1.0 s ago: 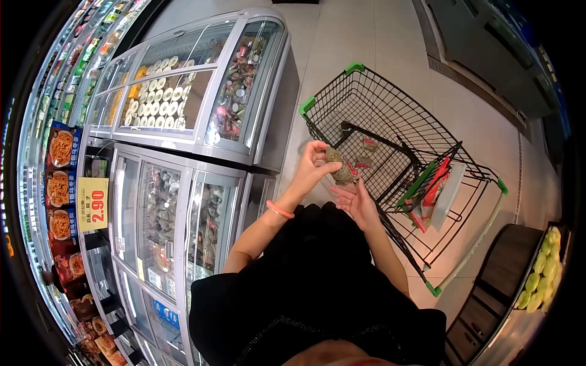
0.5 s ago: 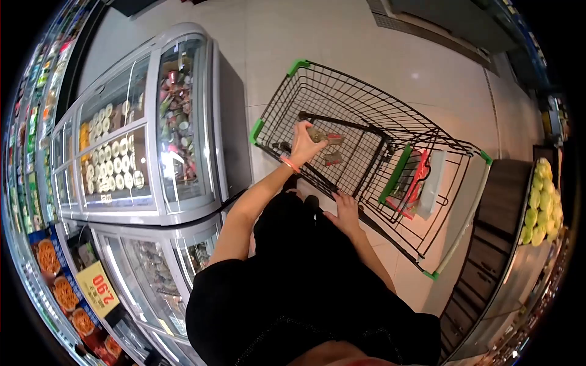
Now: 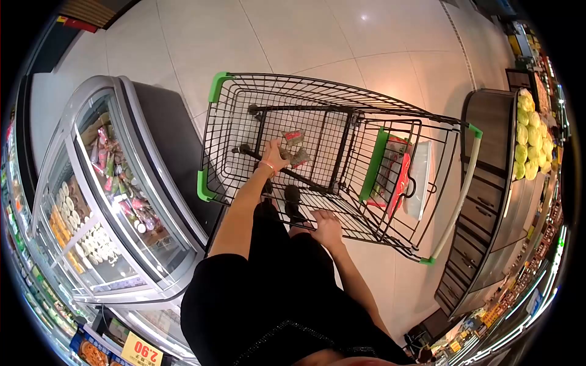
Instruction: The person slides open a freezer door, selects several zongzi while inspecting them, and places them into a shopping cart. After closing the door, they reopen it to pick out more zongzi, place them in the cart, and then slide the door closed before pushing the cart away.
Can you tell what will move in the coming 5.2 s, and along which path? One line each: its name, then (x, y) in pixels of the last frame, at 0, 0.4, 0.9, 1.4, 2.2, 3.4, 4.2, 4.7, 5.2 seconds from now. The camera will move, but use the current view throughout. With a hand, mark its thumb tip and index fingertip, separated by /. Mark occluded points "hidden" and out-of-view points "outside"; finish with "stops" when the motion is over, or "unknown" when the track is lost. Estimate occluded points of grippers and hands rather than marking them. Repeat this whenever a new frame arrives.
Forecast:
leaf-wrapped zongzi: (285, 154) (312, 143) (312, 143) (312, 143) hidden hidden hidden hidden hidden
black wire shopping cart with green trim: (337, 157) (337, 157) (359, 144) (410, 175) (384, 140) (345, 152) (332, 129) (333, 83) (368, 90)
left hand: (288, 161)/(278, 143) (282, 152)/(272, 139) (307, 147)/(308, 136) (357, 261)/(357, 259) (426, 258)/(426, 249) (334, 283)/(327, 280) (349, 278)/(344, 275) (382, 240)/(374, 238) (414, 210)/(410, 209)
right hand: (308, 225)/(312, 212) (307, 219)/(313, 212) (298, 206)/(310, 195) (407, 281)/(408, 277) (445, 227)/(442, 227) (376, 266)/(386, 262) (393, 249)/(397, 246) (423, 210)/(425, 202) (443, 183)/(446, 181)

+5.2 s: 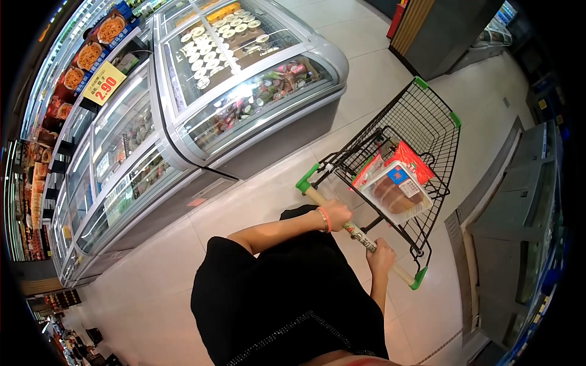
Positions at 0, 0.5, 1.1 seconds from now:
black wire shopping cart with green trim: (394, 167) (407, 172) (409, 162)
left hand: (340, 224)/(340, 219) (364, 239)/(367, 231) (385, 233)/(383, 224)
right hand: (372, 247)/(376, 246) (389, 252)/(393, 250) (406, 242)/(409, 240)

